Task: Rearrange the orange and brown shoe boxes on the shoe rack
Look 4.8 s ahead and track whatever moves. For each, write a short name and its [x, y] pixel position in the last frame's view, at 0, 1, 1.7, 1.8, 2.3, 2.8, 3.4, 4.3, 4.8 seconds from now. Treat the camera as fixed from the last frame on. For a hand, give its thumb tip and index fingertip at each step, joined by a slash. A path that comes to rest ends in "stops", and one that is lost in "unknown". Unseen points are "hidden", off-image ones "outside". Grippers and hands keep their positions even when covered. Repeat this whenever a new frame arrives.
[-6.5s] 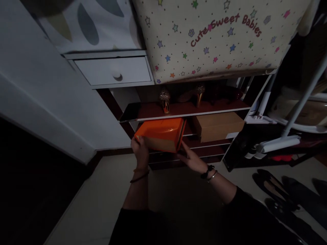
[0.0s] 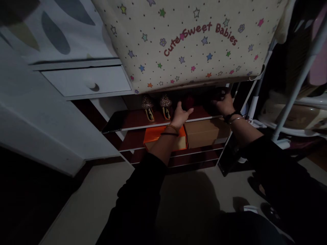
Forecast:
dark red high-heel shoe: [219, 97] hidden [204, 101] stops
left hand: [193, 109]/[183, 99] [192, 108]/[185, 100] [194, 111]/[184, 101] [194, 117]/[184, 104] [182, 160]/[175, 142] [164, 197]/[141, 155] [164, 198]/[147, 155] [166, 174]/[167, 171] [186, 174]/[182, 191]

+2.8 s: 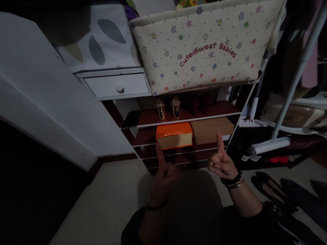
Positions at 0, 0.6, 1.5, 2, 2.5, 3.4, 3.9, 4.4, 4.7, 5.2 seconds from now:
orange shoe box: [174, 135] [174, 135] [174, 135] [174, 135] [174, 135] [174, 135] [174, 135] [156, 139] stops
brown cardboard shoe box: [212, 130] [212, 130] [212, 130] [212, 130] [212, 130] [210, 129] [219, 131] [216, 131] [214, 130] [211, 133]
left hand: [177, 176]/[157, 145] [177, 177]/[161, 146] [177, 159]/[178, 159] [193, 163]/[189, 178] unknown
right hand: [214, 166]/[216, 133] [216, 167]/[217, 135] [219, 154]/[211, 143] [193, 159]/[197, 173] [189, 165]/[192, 182] [195, 142]/[190, 135] [204, 144]/[201, 135] [171, 158]/[174, 139] [201, 145]/[204, 130] [210, 123]/[201, 113]

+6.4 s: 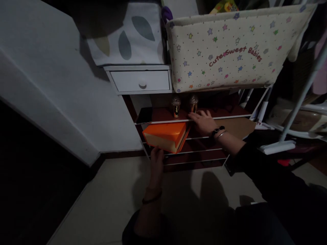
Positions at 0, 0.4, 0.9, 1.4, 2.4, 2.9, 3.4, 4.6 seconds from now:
brown cardboard shoe box: [234, 129] [234, 129] [234, 129] [234, 129] [237, 142] [239, 146] [258, 155] [233, 151]
gold glitter high-heel shoe: [176, 106] [176, 106] [176, 106] [168, 106] stops
gold glitter high-heel shoe: [194, 104] [204, 102] stops
left hand: [161, 150]/[159, 146] [162, 149]/[159, 146] [161, 150]/[158, 147] [164, 150]/[161, 147] [180, 153]/[175, 147] [181, 151]/[175, 146] [182, 152]/[176, 147] [185, 154]/[180, 149]
right hand: [196, 123]/[189, 116] [191, 125]/[185, 119] [172, 124]/[166, 121] [176, 131]/[169, 119] unknown

